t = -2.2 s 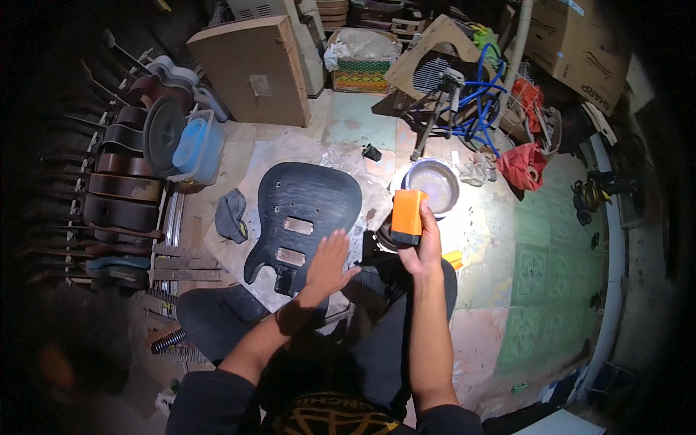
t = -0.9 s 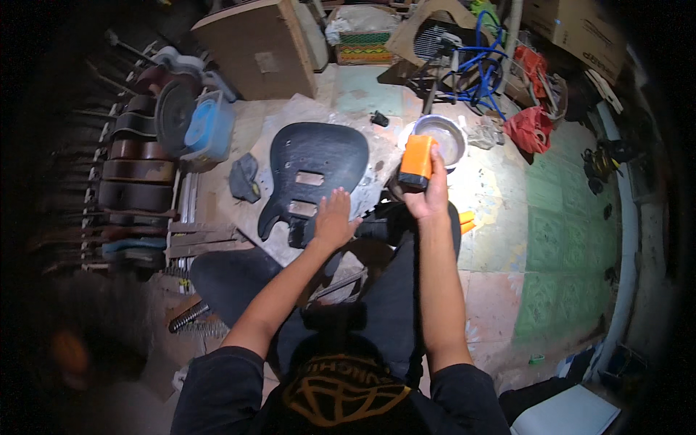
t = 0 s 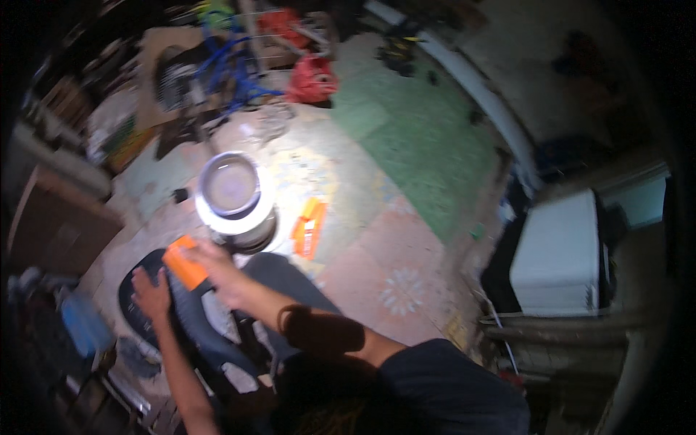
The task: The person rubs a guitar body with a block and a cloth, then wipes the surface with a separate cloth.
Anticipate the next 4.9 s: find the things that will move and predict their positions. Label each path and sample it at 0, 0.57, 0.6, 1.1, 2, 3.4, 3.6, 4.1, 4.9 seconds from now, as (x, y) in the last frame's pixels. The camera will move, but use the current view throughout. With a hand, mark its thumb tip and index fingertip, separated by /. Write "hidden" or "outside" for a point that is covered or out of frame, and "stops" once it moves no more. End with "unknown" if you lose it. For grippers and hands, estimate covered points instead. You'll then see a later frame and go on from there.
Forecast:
orange and black block: (187, 263) (195, 269) (196, 269) (202, 263) (206, 260) (200, 263) (199, 267) stops
left hand: (161, 273)/(138, 269) (173, 270)/(145, 265) (180, 268)/(151, 260) (159, 275)/(133, 274) (164, 285)/(136, 287) (216, 332)/(180, 330) (244, 332)/(209, 317) (200, 335)/(169, 337) (204, 329)/(172, 331)
right hand: (183, 248)/(181, 242) (191, 249)/(187, 248) (192, 249)/(188, 248) (197, 242)/(193, 242) (201, 241)/(196, 239) (192, 245)/(189, 244) (190, 249)/(187, 248) stops

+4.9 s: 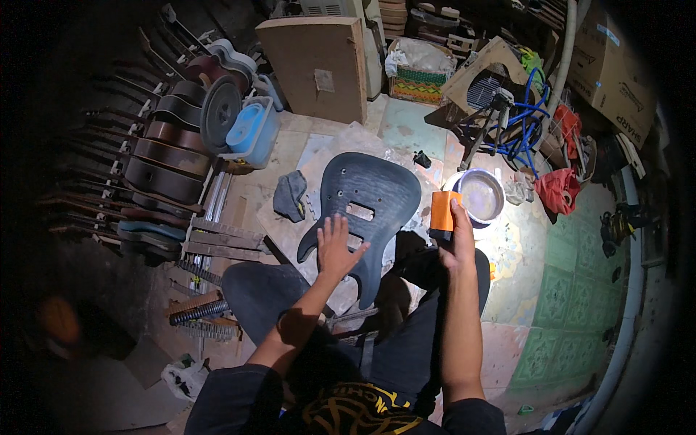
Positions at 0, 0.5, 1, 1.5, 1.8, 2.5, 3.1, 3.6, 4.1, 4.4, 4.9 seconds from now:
left hand: (367, 245)/(343, 218) (362, 239)/(338, 214) (394, 279)/(379, 242) (359, 262)/(333, 234) (355, 256)/(324, 231) (334, 248)/(300, 234) (372, 300)/(354, 265) (399, 266)/(387, 229) (411, 222)/(408, 192) (370, 186)/(343, 165) (407, 196)/(387, 165)

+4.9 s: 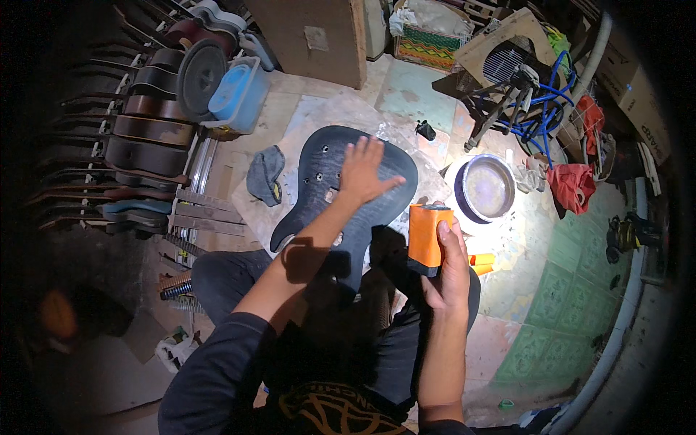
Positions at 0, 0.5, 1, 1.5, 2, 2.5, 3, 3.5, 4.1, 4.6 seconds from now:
orange and black block: (427, 238) (428, 236) (428, 234) (431, 233) (430, 234) (428, 233) (435, 233) (434, 231) (432, 225) (427, 223)
left hand: (401, 179)/(378, 140) (382, 170)/(357, 135) (386, 249)/(386, 205) (381, 252)/(374, 208) (391, 226)/(378, 186) (390, 211)/(372, 171) (382, 272)/(372, 225) (343, 232)/(311, 196) (343, 233)/(319, 199) (365, 258)/(347, 213)
right hand: (443, 221)/(436, 208) (444, 219)/(438, 207) (446, 218)/(435, 205) (447, 217)/(439, 205) (448, 215)/(440, 205) (446, 215)/(438, 204) (452, 217)/(443, 207) (450, 214)/(443, 202) (445, 208)/(438, 199) (443, 205)/(435, 196)

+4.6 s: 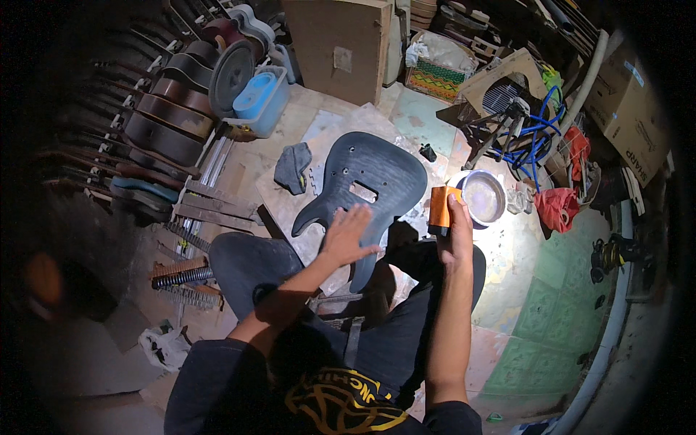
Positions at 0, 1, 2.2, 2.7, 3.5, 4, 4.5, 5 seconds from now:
orange and black block: (440, 210) (443, 212) (318, 308) (306, 322) (369, 258) (435, 215) (430, 192) (430, 187)
left hand: (379, 250)/(366, 209) (376, 240)/(358, 199) (369, 229)/(339, 192) unknown
right hand: (454, 194)/(447, 190) (455, 195)/(448, 192) (309, 308)/(290, 290) (299, 322)/(279, 310) (360, 256)/(354, 242) (435, 210)/(442, 205) (426, 196)/(436, 184) (427, 190)/(436, 179)

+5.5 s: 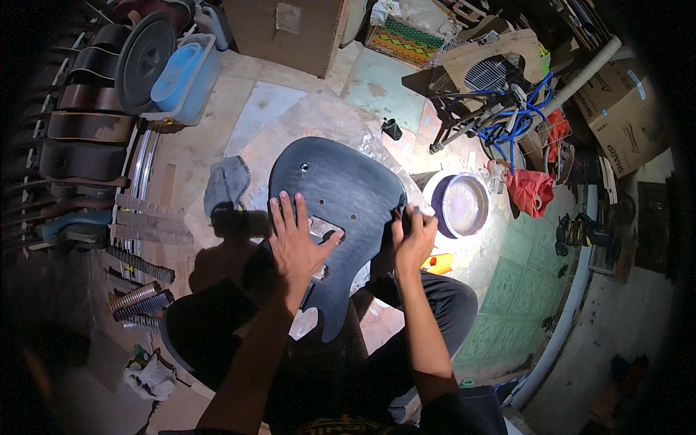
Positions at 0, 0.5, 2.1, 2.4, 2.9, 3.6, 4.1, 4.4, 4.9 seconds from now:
orange and black block: (403, 214) (402, 213) (490, 213) stops
left hand: (336, 234)/(297, 196) (333, 233)/(295, 194) (419, 233)/(429, 191) (415, 272)/(410, 231) (378, 270)/(371, 247) (390, 253)/(389, 203) (398, 217)/(383, 171) (392, 221)/(383, 173) (378, 281)/(384, 231)
right hand: (398, 221)/(411, 206) (398, 218)/(409, 204) (498, 207)/(503, 196) (499, 207)/(503, 195) stops

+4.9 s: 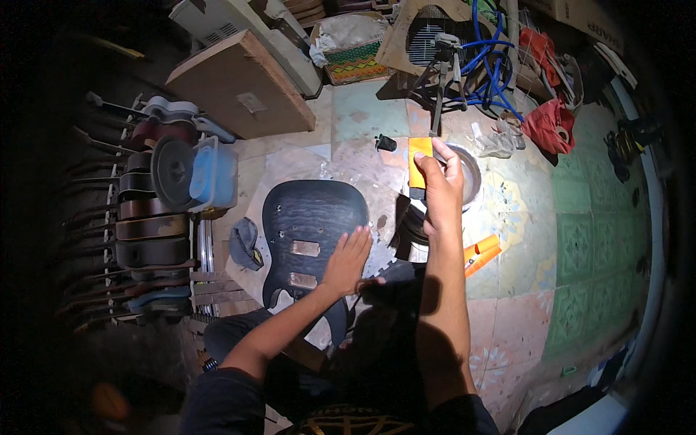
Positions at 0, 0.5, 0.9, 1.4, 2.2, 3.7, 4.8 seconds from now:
orange and black block: (420, 166) (411, 168) (414, 167) (409, 168) (401, 166) stops
left hand: (382, 282)/(369, 234) (345, 208)/(318, 182) (309, 208)/(287, 194) (368, 283)/(361, 251) (355, 288)/(344, 261) (307, 198)/(292, 184) (331, 218)/(316, 196)
right hand: (419, 155)/(432, 142) (409, 157)/(423, 142) (412, 155)/(425, 141) (406, 157)/(419, 141) (397, 156)/(411, 139) stops

